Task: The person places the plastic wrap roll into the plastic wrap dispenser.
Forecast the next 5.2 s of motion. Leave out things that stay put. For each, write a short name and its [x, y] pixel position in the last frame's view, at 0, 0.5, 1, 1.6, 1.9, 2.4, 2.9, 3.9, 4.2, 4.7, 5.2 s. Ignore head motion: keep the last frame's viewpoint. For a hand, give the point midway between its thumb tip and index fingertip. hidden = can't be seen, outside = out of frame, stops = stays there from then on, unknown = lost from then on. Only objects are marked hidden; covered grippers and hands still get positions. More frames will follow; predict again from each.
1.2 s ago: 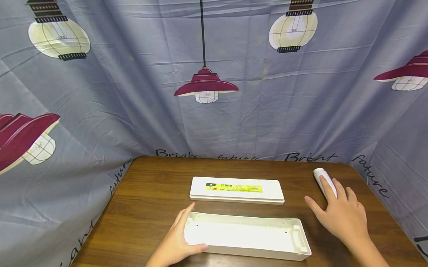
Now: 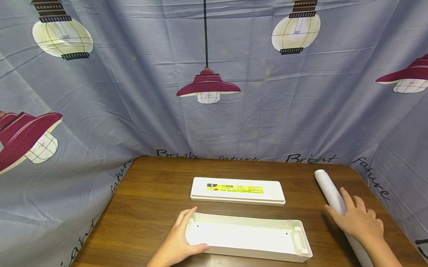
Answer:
white plastic wrap roll: [342, 212] [342, 212] [341, 211] [340, 210] [340, 211] [341, 212] [338, 208] [324, 202] [318, 202] [312, 207] [295, 215]
right hand: [341, 195] [341, 199] [339, 199] [339, 199] [339, 199] [339, 199] [337, 196] [317, 189] [311, 191] [300, 196] [286, 206]

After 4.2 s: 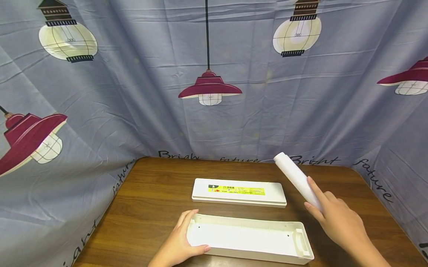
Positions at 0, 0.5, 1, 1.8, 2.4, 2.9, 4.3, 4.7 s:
white plastic wrap roll: [317, 202] [309, 204] [296, 212] [286, 220] [279, 225] [273, 228] [260, 233] [258, 233]
right hand: [312, 192] [302, 197] [287, 208] [275, 219] [267, 224] [259, 228] [245, 236] [243, 236]

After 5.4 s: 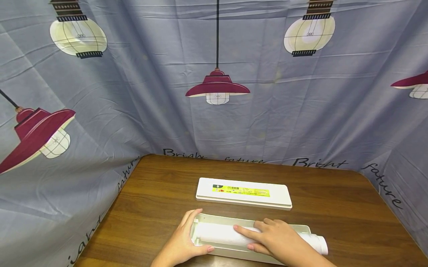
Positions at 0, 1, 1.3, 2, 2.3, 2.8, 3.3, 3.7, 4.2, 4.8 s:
white plastic wrap roll: [261, 237] [257, 237] [256, 237] [256, 237] [255, 237] [254, 238] stops

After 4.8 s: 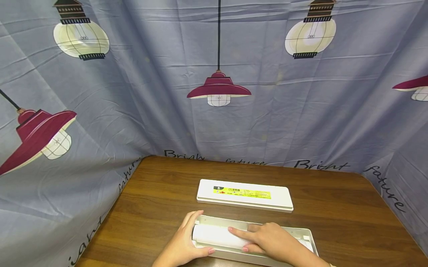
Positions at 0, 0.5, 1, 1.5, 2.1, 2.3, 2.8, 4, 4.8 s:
right hand: [240, 240] [241, 240] [240, 240] [239, 240] [239, 240] [239, 240] [240, 241] [256, 243] [280, 249]

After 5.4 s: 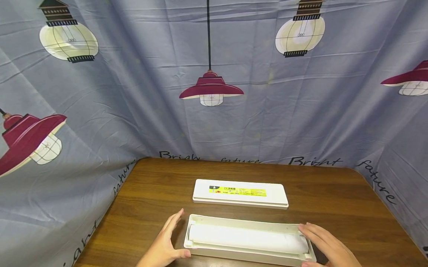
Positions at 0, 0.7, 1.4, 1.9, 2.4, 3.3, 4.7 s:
left hand: [190, 230] [175, 215] [185, 196] [196, 188] [204, 188] [211, 192] [208, 191]
right hand: [305, 247] [320, 222] [300, 198] [285, 193] [276, 195] stops

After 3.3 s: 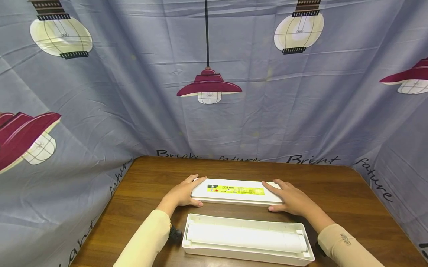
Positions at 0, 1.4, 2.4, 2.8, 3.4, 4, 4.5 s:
white dispenser lid with yellow label: [238, 191] [238, 190] [243, 200] [244, 213] [243, 227] [243, 231] [245, 231]
left hand: [209, 191] [206, 190] [203, 200] [202, 212] [202, 228] [204, 231] [205, 230]
right hand: [271, 196] [272, 194] [283, 205] [287, 220] [285, 236] [286, 240] [289, 242]

